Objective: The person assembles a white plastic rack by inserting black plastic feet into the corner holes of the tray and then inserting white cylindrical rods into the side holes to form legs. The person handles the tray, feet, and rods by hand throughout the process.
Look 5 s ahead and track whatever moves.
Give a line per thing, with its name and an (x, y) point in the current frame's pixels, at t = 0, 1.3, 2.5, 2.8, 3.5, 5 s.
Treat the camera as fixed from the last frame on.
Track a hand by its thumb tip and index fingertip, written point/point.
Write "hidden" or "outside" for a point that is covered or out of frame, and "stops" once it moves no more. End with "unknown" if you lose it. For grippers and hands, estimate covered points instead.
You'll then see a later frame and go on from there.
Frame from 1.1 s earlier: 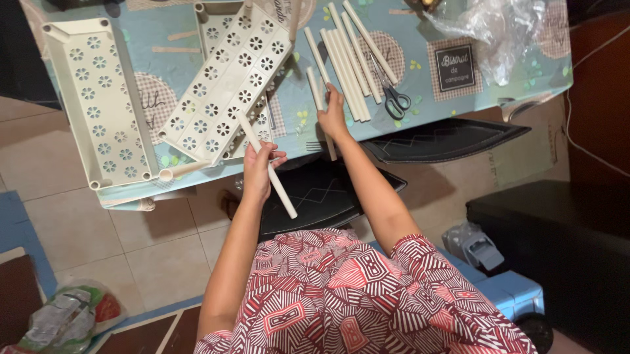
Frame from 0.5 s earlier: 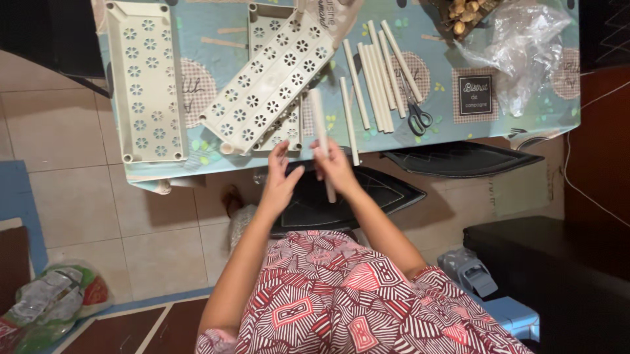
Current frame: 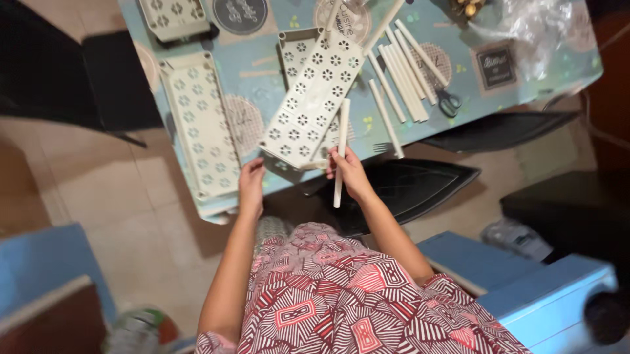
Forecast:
white perforated plastic tray with legs: (313, 98) (206, 23) (195, 42) (184, 30) (214, 39) (159, 52)
white cylindrical rod: (342, 152) (300, 138) (295, 135) (301, 119) (311, 151) (287, 115)
left hand: (263, 169)/(261, 161) (182, 78)/(202, 84) (194, 110)/(206, 124) (203, 107)/(207, 116) (231, 134)/(231, 148) (181, 116)/(192, 121)
right hand: (335, 154)/(331, 152) (275, 142)/(264, 122) (279, 144)/(265, 138) (253, 149)/(263, 134) (262, 166)/(275, 168) (246, 155)/(238, 129)

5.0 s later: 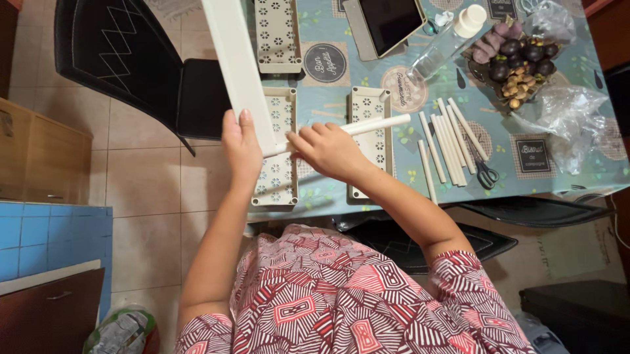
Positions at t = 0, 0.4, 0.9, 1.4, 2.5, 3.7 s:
white perforated plastic tray with legs: (238, 64) (235, 68) (245, 76) (294, 74) (270, 76) (218, 56)
white cylindrical rod: (338, 134) (337, 144) (331, 161) (351, 155) (319, 155) (351, 99)
left hand: (246, 113)/(252, 120) (246, 122)/(252, 127) (257, 135)/(258, 144) (297, 170)/(298, 160) (313, 123)/(290, 112) (183, 53)/(179, 52)
right hand: (291, 159)/(291, 135) (292, 160)/(298, 153) (292, 173)/(299, 169) (281, 130)/(307, 84) (322, 108)/(332, 83) (319, 181)/(318, 167)

